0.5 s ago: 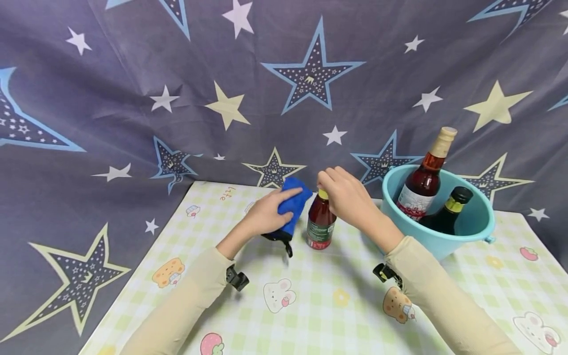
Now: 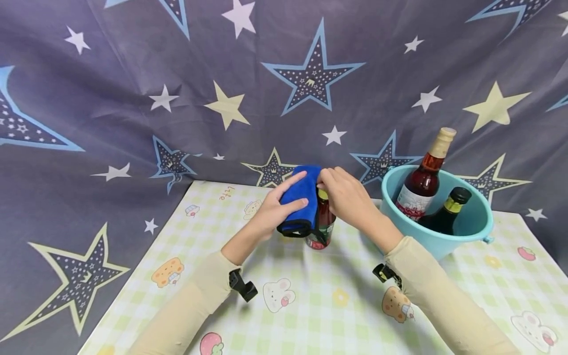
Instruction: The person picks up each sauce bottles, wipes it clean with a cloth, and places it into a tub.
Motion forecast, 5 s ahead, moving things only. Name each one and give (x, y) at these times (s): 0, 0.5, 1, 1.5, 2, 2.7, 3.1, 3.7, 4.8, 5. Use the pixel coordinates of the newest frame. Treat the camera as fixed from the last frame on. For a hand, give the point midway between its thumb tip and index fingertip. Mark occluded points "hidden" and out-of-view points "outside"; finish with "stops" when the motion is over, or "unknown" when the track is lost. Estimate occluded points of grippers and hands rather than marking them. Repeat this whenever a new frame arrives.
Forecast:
blue cleaning cloth: (300, 201) (302, 207) (300, 213) (299, 216) (295, 228) (283, 221) (278, 221) (281, 222) (286, 224) (288, 226)
red sauce bottle with yellow cap: (322, 220) (323, 219) (321, 220) (321, 220) (320, 221) (320, 221) (318, 226) (330, 225) (433, 166) (435, 169)
left hand: (299, 185) (306, 194) (302, 204) (302, 208) (298, 220) (285, 211) (281, 210) (284, 212) (288, 214) (290, 215)
right hand: (312, 185) (312, 185) (313, 185) (314, 187) (315, 187) (315, 190) (313, 202) (331, 194) (457, 109) (453, 121)

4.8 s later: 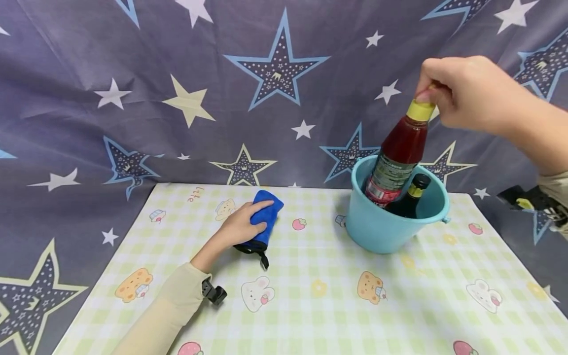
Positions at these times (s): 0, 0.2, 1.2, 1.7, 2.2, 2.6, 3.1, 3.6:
blue cleaning cloth: (261, 222) (262, 224) (259, 220) (259, 221) (256, 221) (251, 220) (241, 212) (238, 206)
red sauce bottle with yellow cap: (399, 156) (400, 159) (370, 189) (375, 189) stops
left hand: (262, 211) (264, 213) (260, 210) (260, 211) (257, 211) (253, 212) (244, 206) (239, 199)
right hand: (417, 101) (414, 113) (364, 170) (373, 167) (381, 173) (379, 173) (373, 171) (372, 163)

